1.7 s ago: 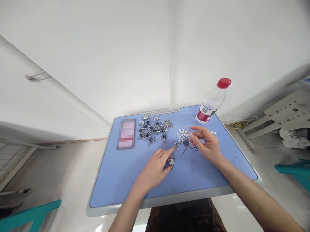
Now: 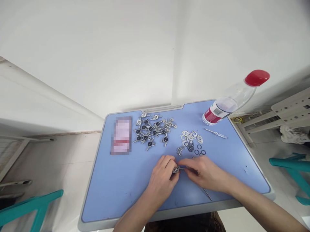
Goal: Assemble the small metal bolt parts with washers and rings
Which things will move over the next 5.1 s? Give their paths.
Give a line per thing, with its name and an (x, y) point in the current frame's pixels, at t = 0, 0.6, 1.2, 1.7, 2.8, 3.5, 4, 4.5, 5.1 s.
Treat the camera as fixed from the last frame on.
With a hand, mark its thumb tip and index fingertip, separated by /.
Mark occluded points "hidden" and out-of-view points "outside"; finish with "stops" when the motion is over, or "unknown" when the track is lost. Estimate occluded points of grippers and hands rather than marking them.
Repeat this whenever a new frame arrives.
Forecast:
small clear-handled screwdriver: (205, 192) hidden hidden (203, 145) (195, 142) (199, 143) (196, 143) stops
right hand: (189, 168)/(179, 168) (192, 173)/(179, 166) (192, 166)/(182, 158) (205, 141)/(205, 128) (197, 141)/(196, 130) (203, 139)/(204, 129) (200, 139)/(200, 131) (197, 137)/(198, 131) (198, 137)/(200, 130)

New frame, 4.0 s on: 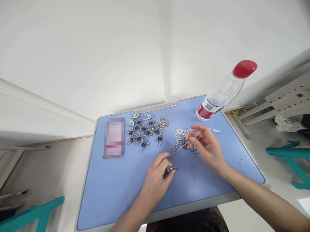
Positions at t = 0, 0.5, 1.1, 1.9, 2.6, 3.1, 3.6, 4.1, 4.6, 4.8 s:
small clear-handled screwdriver: (189, 142) (188, 141) (188, 141) (187, 144) (186, 146) (187, 146) (188, 149) (186, 151) stops
right hand: (192, 137)/(192, 129) (190, 136)/(190, 129) (191, 135)/(192, 128) (189, 140)/(189, 132) (189, 141)/(189, 133) (190, 142)/(190, 134) (193, 142)/(193, 134) (190, 145)/(189, 139) (191, 145)/(190, 141) (191, 146)/(190, 143)

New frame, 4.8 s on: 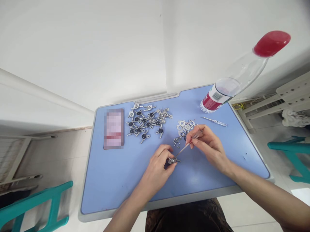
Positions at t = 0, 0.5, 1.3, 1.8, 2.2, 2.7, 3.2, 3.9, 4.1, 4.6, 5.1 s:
small clear-handled screwdriver: (189, 144) (190, 144) (190, 146) (191, 142) (198, 138) (192, 142) (192, 143) (198, 141) (198, 139) (199, 135) (198, 138)
left hand: (172, 161)/(174, 162) (172, 161)/(173, 162) (173, 161)/(174, 162) (174, 163)/(174, 161) (177, 165)/(175, 159) (164, 150)/(168, 152) (164, 150)/(167, 151) (171, 148)/(174, 144) (174, 148)/(176, 143) (174, 141)/(176, 142) (174, 140)/(175, 143)
right hand: (194, 139)/(193, 135) (195, 139)/(197, 136) (196, 143)/(197, 142) (198, 133)/(200, 131) (204, 132)/(205, 129) (197, 138)/(196, 136) (196, 142)/(195, 142) (205, 139)/(207, 136) (208, 135)/(209, 133) (209, 131)/(211, 129) (206, 135)/(209, 133)

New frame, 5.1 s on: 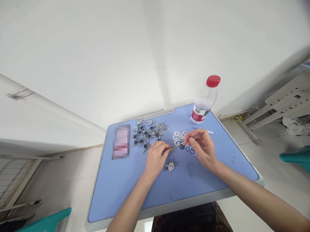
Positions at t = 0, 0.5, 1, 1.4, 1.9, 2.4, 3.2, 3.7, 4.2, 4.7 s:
small clear-handled screwdriver: (186, 142) (185, 143) (185, 144) (184, 144) (185, 140) (189, 142) (187, 145) (185, 148) stops
left hand: (171, 148)/(172, 150) (171, 148)/(170, 152) (170, 149)/(170, 153) (170, 149)/(169, 153) (167, 150)/(170, 145) (171, 170)/(171, 163) (170, 166)/(173, 166) (171, 167)/(173, 166) (171, 167)/(172, 165) (173, 168)/(174, 168)
right hand: (191, 139)/(192, 137) (190, 143)/(192, 140) (191, 143)/(193, 141) (188, 143)/(191, 140) (191, 137)/(195, 135) (193, 137)/(196, 134) (189, 144)/(191, 139) (187, 148)/(188, 143) (187, 148)/(188, 142) (185, 149)/(185, 143)

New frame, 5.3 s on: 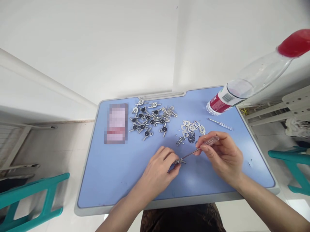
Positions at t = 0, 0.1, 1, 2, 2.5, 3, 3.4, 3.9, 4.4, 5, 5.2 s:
small clear-handled screwdriver: (200, 148) (201, 149) (200, 149) (197, 151) (198, 154) (197, 158) (188, 157) (188, 159) (191, 162) (193, 164) (193, 165)
right hand: (202, 146)/(205, 140) (202, 147)/(205, 140) (202, 148)/(204, 142) (198, 150)/(199, 144) (199, 157)/(199, 150) (199, 161)/(193, 158) (190, 156)/(185, 146) (189, 155)/(186, 147) (192, 154)/(187, 147) (194, 153)/(183, 149) (189, 159)/(185, 159)

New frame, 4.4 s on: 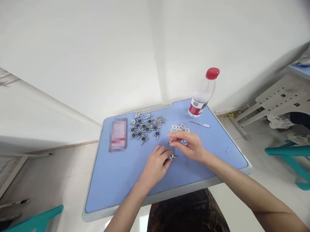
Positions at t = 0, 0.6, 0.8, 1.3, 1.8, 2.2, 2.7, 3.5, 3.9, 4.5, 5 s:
small clear-handled screwdriver: (173, 148) (174, 148) (174, 149) (173, 154) (175, 154) (175, 155) (175, 153) (175, 154) stops
right hand: (174, 143)/(168, 137) (174, 141)/(166, 139) (171, 145)/(169, 146) (171, 148)/(163, 145) (171, 145)/(165, 141) (174, 147)/(163, 145) (170, 146)/(163, 142) (172, 145)/(164, 144) (172, 148)/(164, 146) (173, 147)/(168, 145) (174, 147)/(162, 144)

